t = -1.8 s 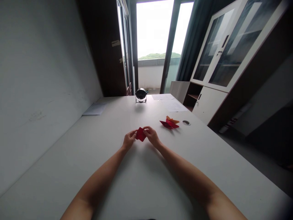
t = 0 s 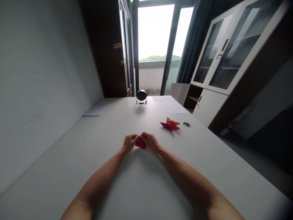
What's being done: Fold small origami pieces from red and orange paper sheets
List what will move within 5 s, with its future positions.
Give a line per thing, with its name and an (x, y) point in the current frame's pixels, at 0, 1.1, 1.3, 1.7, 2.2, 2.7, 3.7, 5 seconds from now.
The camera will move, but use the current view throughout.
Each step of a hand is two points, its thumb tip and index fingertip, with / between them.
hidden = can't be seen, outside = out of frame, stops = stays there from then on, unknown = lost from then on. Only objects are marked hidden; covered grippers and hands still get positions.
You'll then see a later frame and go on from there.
red folded origami paper: (141, 142) (141, 140) (141, 140) (141, 140) (140, 134) (141, 136) (139, 135) (141, 137)

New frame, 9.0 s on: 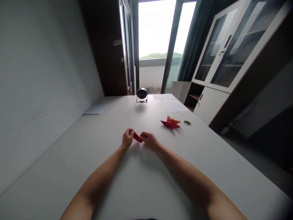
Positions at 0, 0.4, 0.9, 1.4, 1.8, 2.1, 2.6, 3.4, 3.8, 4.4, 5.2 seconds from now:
red folded origami paper: (137, 137) (136, 136) (138, 134) (139, 134) (141, 133) (141, 133) (141, 134) (140, 134) stops
left hand: (134, 131)/(134, 132) (131, 130)/(131, 131) (133, 130)/(134, 130) (135, 131)/(137, 130) (138, 133)/(139, 131) (139, 135)/(139, 131) (138, 135)/(140, 134) (138, 135)/(139, 134) (138, 135)/(139, 134) (136, 134)/(138, 133) (136, 134)/(137, 133)
right hand: (141, 138)/(140, 139) (141, 138)/(141, 139) (144, 135)/(145, 137) (144, 134)/(144, 135) (145, 132)/(145, 133) (145, 132)/(145, 132) (143, 135)/(143, 135) (143, 135)/(142, 135) (144, 134)/(143, 135) (144, 134)/(143, 134) (145, 133)/(144, 133)

